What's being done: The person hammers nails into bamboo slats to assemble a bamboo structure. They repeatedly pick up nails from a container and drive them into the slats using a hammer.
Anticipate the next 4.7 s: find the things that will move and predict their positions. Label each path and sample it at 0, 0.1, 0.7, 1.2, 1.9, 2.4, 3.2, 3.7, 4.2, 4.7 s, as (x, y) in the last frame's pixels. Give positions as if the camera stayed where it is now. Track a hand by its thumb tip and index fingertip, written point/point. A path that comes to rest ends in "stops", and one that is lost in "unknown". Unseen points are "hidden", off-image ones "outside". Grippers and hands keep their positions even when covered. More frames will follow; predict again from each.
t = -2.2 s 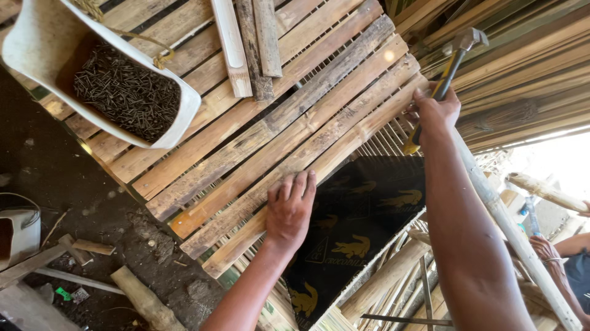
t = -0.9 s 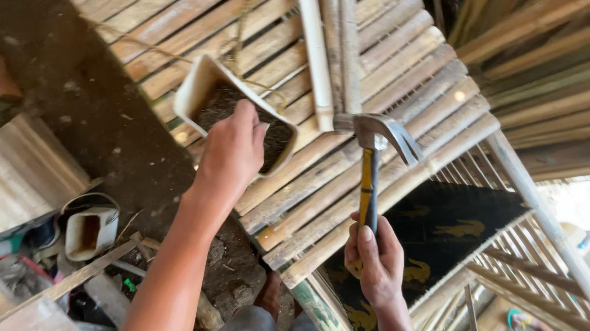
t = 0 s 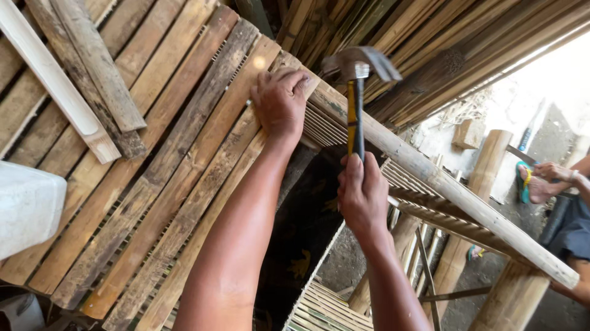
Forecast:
claw hammer with yellow and black handle: (356, 109) (366, 108) (345, 117) (378, 106) (351, 103) (197, 222) (198, 290) outside (224, 325) (206, 330)
left hand: (304, 85)/(304, 79) (302, 88)/(303, 79) (295, 129)/(282, 99) (301, 124)/(287, 95) (305, 121)/(294, 91) outside (22, 159)/(31, 161) (142, 313)/(146, 305) (157, 318)/(150, 314) (176, 302)/(171, 298)
right hand: (351, 158)/(344, 167) (347, 155)/(343, 161) (343, 154)/(342, 168) (358, 162)/(348, 170) (337, 142)/(340, 152) (198, 277)/(198, 281) outside outside outside outside

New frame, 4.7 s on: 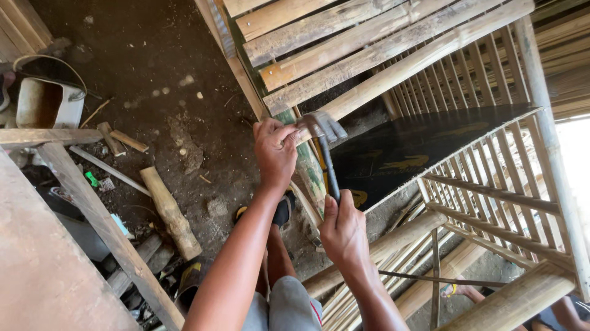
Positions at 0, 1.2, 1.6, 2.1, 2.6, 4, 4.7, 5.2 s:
claw hammer with yellow and black handle: (327, 161) (322, 144) (325, 151) (384, 140) (423, 78) (539, 11) (540, 18) (537, 13)
reddish bamboo slat with pale inner side: outside outside outside outside outside (422, 81) (401, 95) (406, 85)
left hand: (296, 133)/(298, 124) (295, 131)/(286, 113) (298, 135)/(279, 115) (331, 82)/(330, 69) outside (304, 163)/(294, 140) outside outside
right hand: (331, 204)/(334, 213) (322, 182)/(324, 193) (318, 191)/(323, 198) (351, 167)/(350, 175) (391, 97)/(385, 108) (508, 32)/(516, 38) (509, 30)/(512, 42) (507, 30)/(509, 40)

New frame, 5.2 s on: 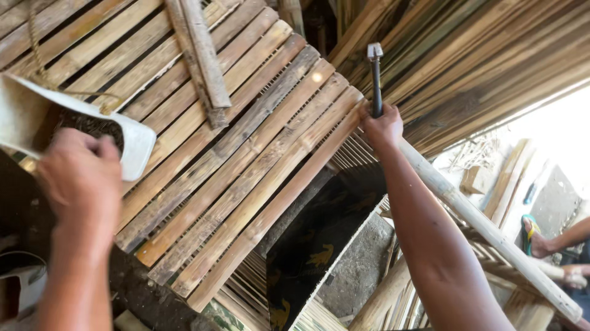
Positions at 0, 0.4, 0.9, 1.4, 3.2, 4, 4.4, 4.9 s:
claw hammer with yellow and black handle: (376, 87) (378, 89) (390, 112) (456, 125) (239, 264) (258, 314) (255, 320) (250, 324)
reddish bamboo slat with pale inner side: (277, 204) (342, 134) (280, 203) stops
left hand: (110, 137)/(101, 149) (338, 122)/(337, 121) (355, 110)/(357, 104) (351, 115)/(357, 102) (120, 136)/(124, 142) (215, 282)/(214, 279) (211, 290)/(205, 285) (219, 294)/(201, 286)
right hand: (360, 107)/(369, 111) (360, 108)/(369, 109) (379, 141)/(382, 144) (432, 151)/(415, 147) (243, 312)/(244, 299) outside outside outside

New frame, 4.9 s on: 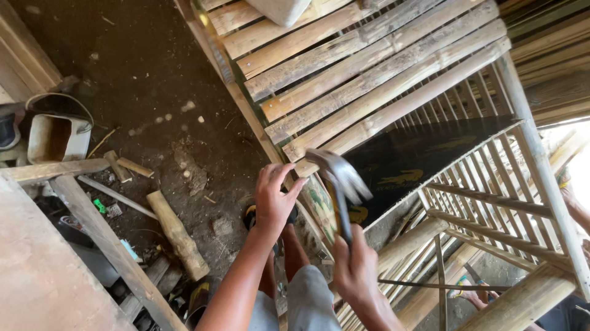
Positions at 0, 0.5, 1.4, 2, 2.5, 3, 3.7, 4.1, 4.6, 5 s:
claw hammer with yellow and black handle: (340, 207) (375, 189) (514, 113) (525, 54) (515, 38) (397, 39) (460, 90) (527, 105) (517, 98) (525, 89)
white plastic nail container with rope handle: (281, 9) (281, 9) (281, 9) (281, 9) (281, 9) outside (303, 44) stops
grayish bamboo slat: outside outside (407, 29) (402, 130) (407, 121) stops
small metal nail: hidden hidden hidden hidden hidden hidden (380, 77) (475, 68) (490, 68) hidden
left hand: (305, 179)/(292, 165) (311, 130)/(314, 120) (362, 115)/(347, 95) (307, 208)/(297, 183) (323, 145)/(318, 122) outside (378, 80)/(382, 79) (480, 71)/(481, 68) (491, 61)/(495, 55) (495, 67)/(494, 63)
right hand: (339, 238)/(337, 237) (363, 221)/(357, 223) (468, 126)/(462, 128) (498, 68)/(504, 68) (477, 62)/(484, 68) (374, 72)/(373, 83) (449, 119)/(440, 121) (510, 125)/(503, 127) (511, 125)/(493, 133) (514, 115)/(499, 132)

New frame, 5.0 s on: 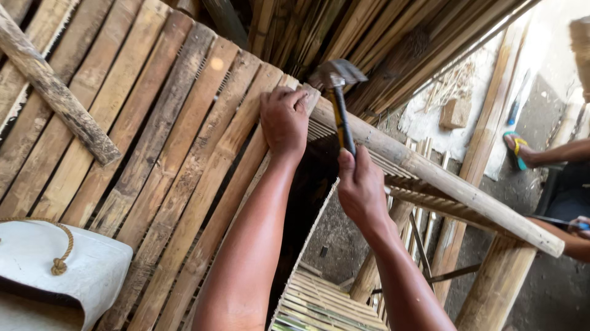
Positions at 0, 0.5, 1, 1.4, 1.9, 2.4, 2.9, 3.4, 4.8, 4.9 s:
claw hammer with yellow and black handle: (340, 115) (356, 137) (403, 135) (393, 154) (347, 129) (231, 296) outside outside outside outside
left hand: (308, 95)/(306, 91) (298, 146)/(289, 118) (295, 147)/(292, 124) (294, 149)/(293, 126) (296, 146)/(295, 124) (53, 297)/(55, 284) (93, 240)/(91, 241) outside outside outside
right hand: (343, 152)/(345, 168) (355, 181)/(351, 185) (373, 172)/(361, 174) (360, 169)/(354, 169) (338, 174)/(336, 186) outside outside outside outside outside

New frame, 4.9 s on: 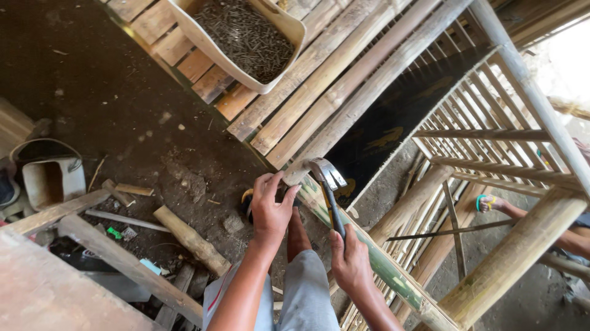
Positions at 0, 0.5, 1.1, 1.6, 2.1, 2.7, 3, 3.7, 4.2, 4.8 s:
claw hammer with yellow and black handle: (331, 204) (324, 199) (327, 200) (411, 127) (459, 60) outside outside outside outside (517, 10)
dark mottled bamboo slat: hidden hidden hidden outside outside outside (456, 66) (399, 93) (396, 95) (417, 112)
left hand: (297, 188)/(282, 173) (297, 186)/(282, 173) (291, 190)/(275, 168) outside (396, 20)/(387, 23) (422, 11)/outside (420, 99)/(426, 69) (306, 201)/(294, 182) (307, 204)/(292, 186) (326, 227)/(317, 206)
right hand: (334, 231)/(338, 236) (335, 236)/(337, 244) (338, 227)/(344, 230) (371, 144)/(367, 156) (434, 74)/(429, 67) (564, 62)/(557, 67) (524, 5)/(529, 4) (474, 17)/(476, 14) (474, 17)/(475, 15) (487, 36)/(490, 37)

